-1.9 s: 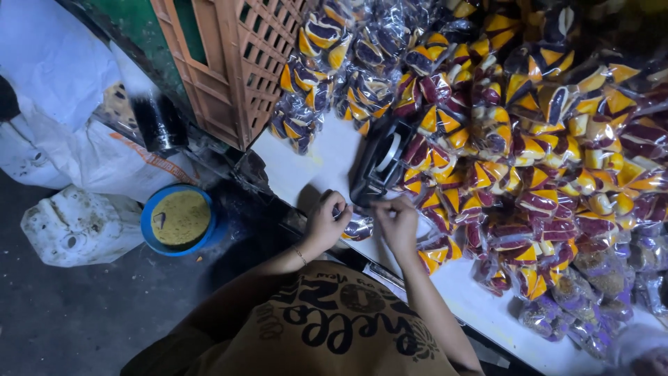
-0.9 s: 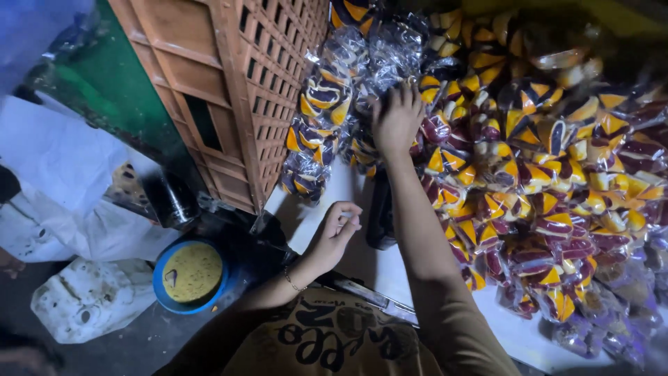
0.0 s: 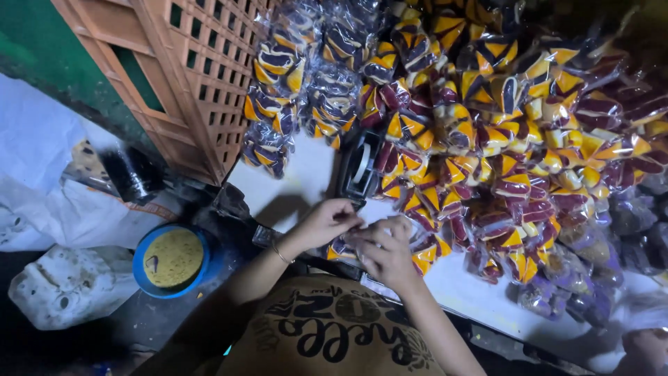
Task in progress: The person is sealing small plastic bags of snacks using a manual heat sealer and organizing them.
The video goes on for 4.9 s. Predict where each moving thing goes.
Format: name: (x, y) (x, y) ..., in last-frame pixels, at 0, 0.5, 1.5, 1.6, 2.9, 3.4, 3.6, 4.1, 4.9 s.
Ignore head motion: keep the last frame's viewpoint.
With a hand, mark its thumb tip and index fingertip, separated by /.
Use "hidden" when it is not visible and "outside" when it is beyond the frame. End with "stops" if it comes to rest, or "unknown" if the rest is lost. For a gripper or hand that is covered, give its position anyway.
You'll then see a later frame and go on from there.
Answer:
bag of purple and orange snacks: (345, 247) (346, 261) (347, 237) (344, 236) (336, 223) hidden hidden hidden hidden
bag of purple and orange snacks: (333, 110) (333, 110) (333, 110) (333, 110) (333, 110) (333, 108) (323, 125) (339, 242) (346, 253)
left hand: (359, 222)/(352, 224) (353, 252)/(353, 249) (349, 235)/(347, 210) (349, 238)/(349, 223) (319, 193)/(319, 192) (308, 186)/(302, 166) (306, 159)/(287, 135) (355, 215)/(347, 219) (350, 242)/(348, 220)
right hand: (355, 253)/(354, 248) (353, 244)/(359, 227) (353, 237)/(348, 229) (351, 238)/(349, 234) (314, 237)/(327, 200) (350, 100)/(356, 103) (343, 116)/(347, 124) (345, 233)/(348, 234) (361, 232)/(366, 221)

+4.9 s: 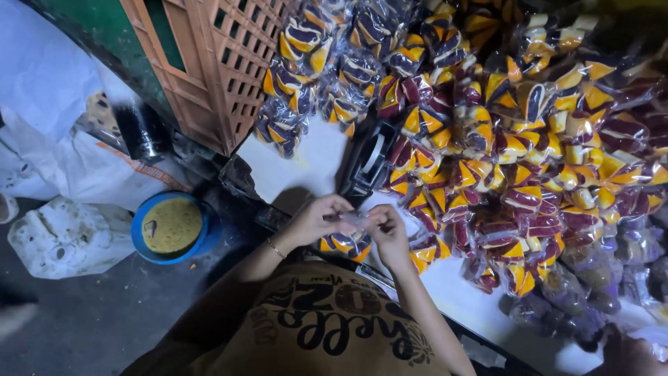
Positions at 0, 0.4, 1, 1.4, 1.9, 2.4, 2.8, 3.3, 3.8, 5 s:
bag of purple and orange snacks: (345, 240) (346, 246) (353, 235) (347, 233) (347, 218) hidden hidden hidden hidden hidden
bag of purple and orange snacks: (342, 109) (342, 109) (342, 109) (342, 109) (342, 109) (342, 109) (345, 120) (356, 223) (352, 245) (348, 236)
left hand: (352, 229)/(353, 207) (359, 234)/(360, 231) (348, 217)/(337, 222) (340, 213)/(332, 212) (338, 188)/(334, 186) (327, 190)/(329, 178) (327, 155)/(307, 124) (367, 185)/(363, 202) (354, 240)/(359, 238) (344, 214)/(334, 215)
right hand: (363, 222)/(370, 212) (352, 238)/(363, 223) (361, 202)/(384, 197) (366, 208)/(372, 213) (337, 228)/(353, 195) (367, 109)/(377, 113) (361, 123)/(361, 128) (361, 216)/(362, 214) (373, 222)/(373, 207) (357, 210)/(360, 210)

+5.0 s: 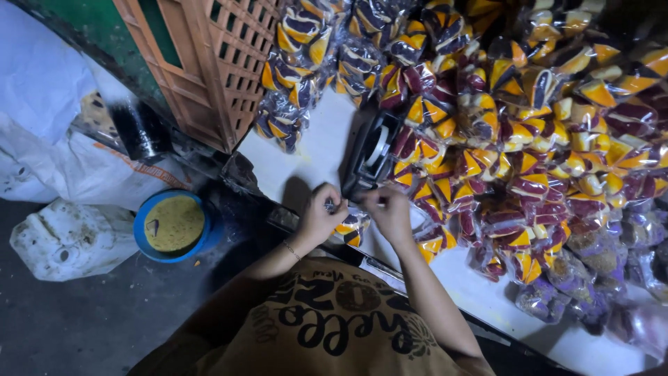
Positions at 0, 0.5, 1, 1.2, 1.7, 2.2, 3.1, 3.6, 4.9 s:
bag of purple and orange snacks: (351, 226) (357, 206) outside hidden hidden hidden hidden hidden hidden
bag of purple and orange snacks: (358, 63) (358, 63) (358, 63) (358, 63) (356, 105) (347, 233) (355, 215) (349, 225) hidden
left hand: (346, 204)/(335, 205) (367, 220)/(358, 228) (291, 149)/(291, 137) (284, 156)/(287, 147) (322, 142)/(297, 108) (362, 209)/(360, 208) (357, 215)/(349, 213) (347, 208)/(340, 204) (304, 142)/(305, 130)
right hand: (359, 199)/(362, 199) (366, 193)/(380, 168) (561, 8)/(561, 16) (580, 5)/outside (373, 75)/(370, 85) (357, 223)/(359, 219) (365, 214)/(365, 218) (357, 188)/(362, 190) (319, 1)/(319, 8)

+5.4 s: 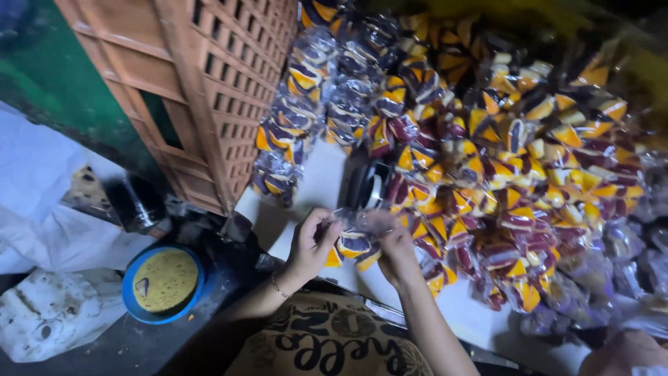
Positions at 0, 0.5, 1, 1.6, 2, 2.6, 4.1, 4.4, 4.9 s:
bag of purple and orange snacks: (353, 242) (363, 284) (354, 277) (363, 273) (360, 271) (576, 183) hidden hidden hidden
bag of purple and orange snacks: (282, 139) (282, 139) (282, 139) (282, 139) (282, 139) (282, 139) (362, 283) (354, 289) (363, 271)
left hand: (337, 222)/(337, 223) (372, 277)/(363, 266) (361, 268)/(354, 249) (353, 259)/(342, 269) (349, 251)/(341, 260) (337, 252)/(329, 229) (375, 286)/(373, 284) (365, 277)/(365, 271) (366, 269)/(353, 274)
right hand: (380, 229)/(371, 222) (370, 269)/(368, 263) (364, 268)/(361, 259) (362, 223)/(363, 224) (367, 268)/(368, 266) (570, 218)/(561, 193) (373, 258)/(379, 254) (368, 281)/(377, 267) (370, 266)/(376, 275)

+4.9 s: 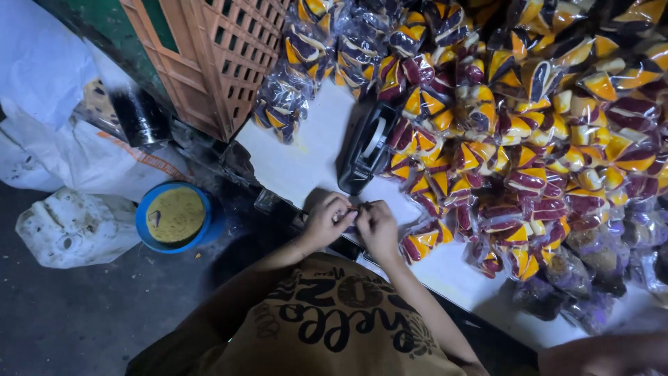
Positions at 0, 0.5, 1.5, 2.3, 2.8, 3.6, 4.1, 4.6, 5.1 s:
bag of purple and orange snacks: (279, 109) (279, 109) (279, 105) (317, 202) (343, 216) (353, 220) (341, 211) (354, 172) (365, 181)
left hand: (356, 213)/(343, 216) (340, 198)/(328, 204) (276, 139)/(262, 119) (334, 182)/(325, 181) (347, 210)/(347, 202) (348, 203)/(332, 209) (334, 191)/(320, 195) (346, 142)/(325, 156) (329, 165)/(330, 169)
right hand: (361, 211)/(366, 220) (359, 194)/(356, 192) (295, 123)/(316, 119) (328, 193)/(325, 190) (353, 207)/(359, 199) (355, 167)/(361, 171) (363, 194)/(365, 196) (364, 170)/(368, 162) (368, 206)/(388, 186)

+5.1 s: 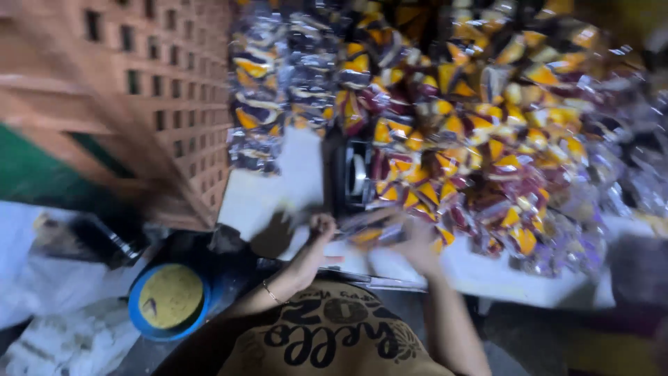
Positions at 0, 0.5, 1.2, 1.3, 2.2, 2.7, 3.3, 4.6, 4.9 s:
bag of purple and orange snacks: (255, 153) (254, 151) (340, 246) (347, 258) (361, 258) (365, 264) (378, 249) hidden hidden
bag of purple and orange snacks: (257, 115) (257, 115) (257, 115) (257, 115) (257, 115) (257, 115) (257, 115) (355, 219) (378, 250)
left hand: (330, 221)/(331, 222) (289, 219)/(289, 215) (321, 214)/(326, 221) (332, 215)/(336, 221) (359, 254)/(351, 252) (353, 243)/(344, 252) (369, 244)/(376, 230) (336, 218)/(336, 213) (349, 226)/(350, 228)
right hand: (385, 253)/(397, 227) (260, 151)/(280, 150) (334, 243)/(338, 232) (340, 248)/(344, 245) (364, 254)/(361, 250) (361, 209)/(362, 211) (377, 235)/(383, 217) (384, 195)/(394, 201) (383, 256)/(390, 238)

